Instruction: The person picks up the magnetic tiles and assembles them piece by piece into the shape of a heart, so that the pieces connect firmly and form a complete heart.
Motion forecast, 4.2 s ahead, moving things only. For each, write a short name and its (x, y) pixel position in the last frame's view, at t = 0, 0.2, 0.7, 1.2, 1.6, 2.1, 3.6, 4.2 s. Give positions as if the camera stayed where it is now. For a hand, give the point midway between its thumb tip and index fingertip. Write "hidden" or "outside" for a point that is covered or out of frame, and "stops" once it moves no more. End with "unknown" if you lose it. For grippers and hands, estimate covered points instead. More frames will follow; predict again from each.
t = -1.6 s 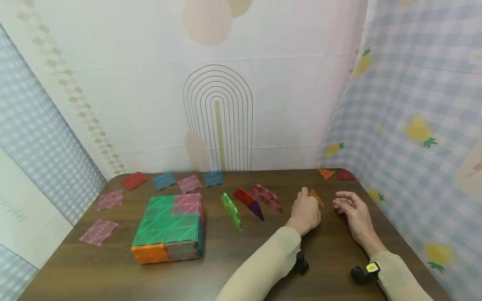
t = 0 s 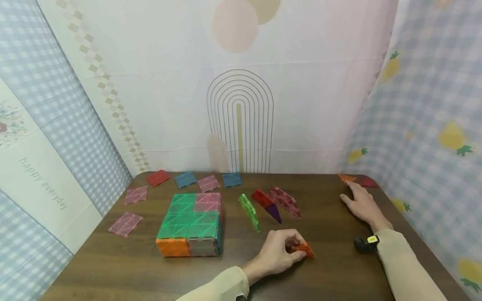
orange triangular tile: (346, 178) (343, 181) (344, 201) (348, 214) (350, 219) (345, 224) (319, 242) (319, 242)
right hand: (344, 187) (343, 190) (346, 209) (344, 215) (345, 219) (342, 222) (340, 208) (369, 183)

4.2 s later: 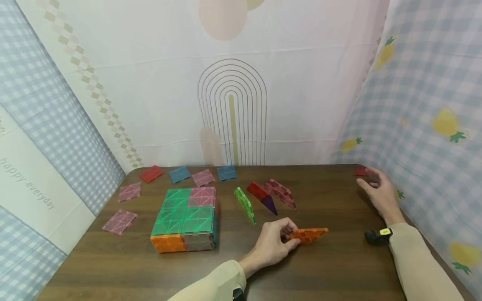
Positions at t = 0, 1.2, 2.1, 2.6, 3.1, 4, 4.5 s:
red triangular tile: (361, 171) (356, 185) (334, 226) (328, 235) stops
left hand: (301, 237) (301, 237) (301, 237) (302, 237) (289, 199) (133, 181) (121, 213)
right hand: (364, 173) (355, 191) (332, 226) (327, 238) stops

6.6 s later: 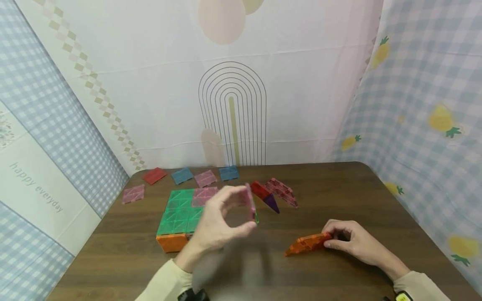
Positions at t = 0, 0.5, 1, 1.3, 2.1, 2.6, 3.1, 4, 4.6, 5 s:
red triangular tile: (325, 237) (323, 240) (320, 245) stops
pink square tile: (251, 203) (277, 235) (279, 238) (279, 239) (276, 238) (275, 238) (275, 238) (278, 240) stops
pink trapezoid of joined tiles: (282, 191) (282, 191) (282, 191) (282, 191) (282, 191) (282, 189) (302, 195) (298, 223) stops
left hand: (254, 208) (280, 236) (282, 240) (283, 241) (279, 240) (279, 240) (279, 240) (282, 242) (281, 234) (220, 177)
right hand: (325, 242) (324, 243) (320, 247) (321, 240) (302, 197) (294, 194) (315, 197) (311, 219) (307, 220) (306, 222)

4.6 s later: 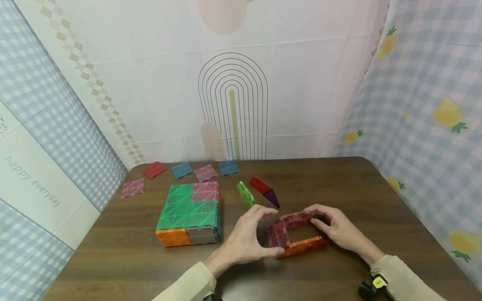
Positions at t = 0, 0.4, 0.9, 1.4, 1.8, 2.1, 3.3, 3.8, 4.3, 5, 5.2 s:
pink square tile: (133, 188) (133, 188) (133, 188) (135, 186) (137, 192) (137, 198) (173, 164) (276, 194) (301, 226) stops
left hand: (282, 230) (220, 173) (131, 166) (141, 192) (141, 199) (140, 205) (172, 166) (271, 198) (300, 226) stops
right hand: (307, 216) (307, 218) (307, 217) (307, 217) (307, 218) (308, 218) (308, 218) (308, 218) (308, 217) (316, 216) (312, 225)

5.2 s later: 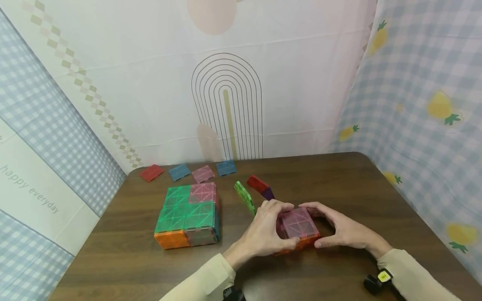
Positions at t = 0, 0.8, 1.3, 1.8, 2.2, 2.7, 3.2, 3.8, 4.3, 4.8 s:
red square tile: (151, 173) (151, 173) (151, 173) (151, 173) (151, 173) (149, 171) (145, 182) (147, 193) (146, 194) (142, 174)
left hand: (298, 223) (198, 155) (150, 159) (155, 169) (156, 176) (157, 181) (153, 190) (150, 193) (148, 195) (144, 176)

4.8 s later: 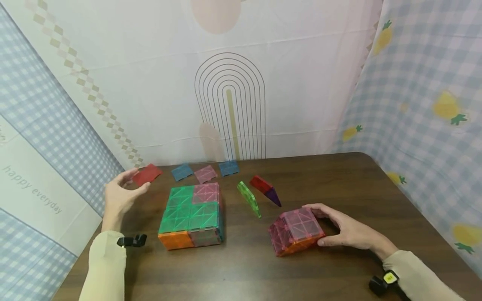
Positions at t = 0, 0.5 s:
red square tile: (147, 175) (185, 160)
left hand: (147, 176) (180, 164)

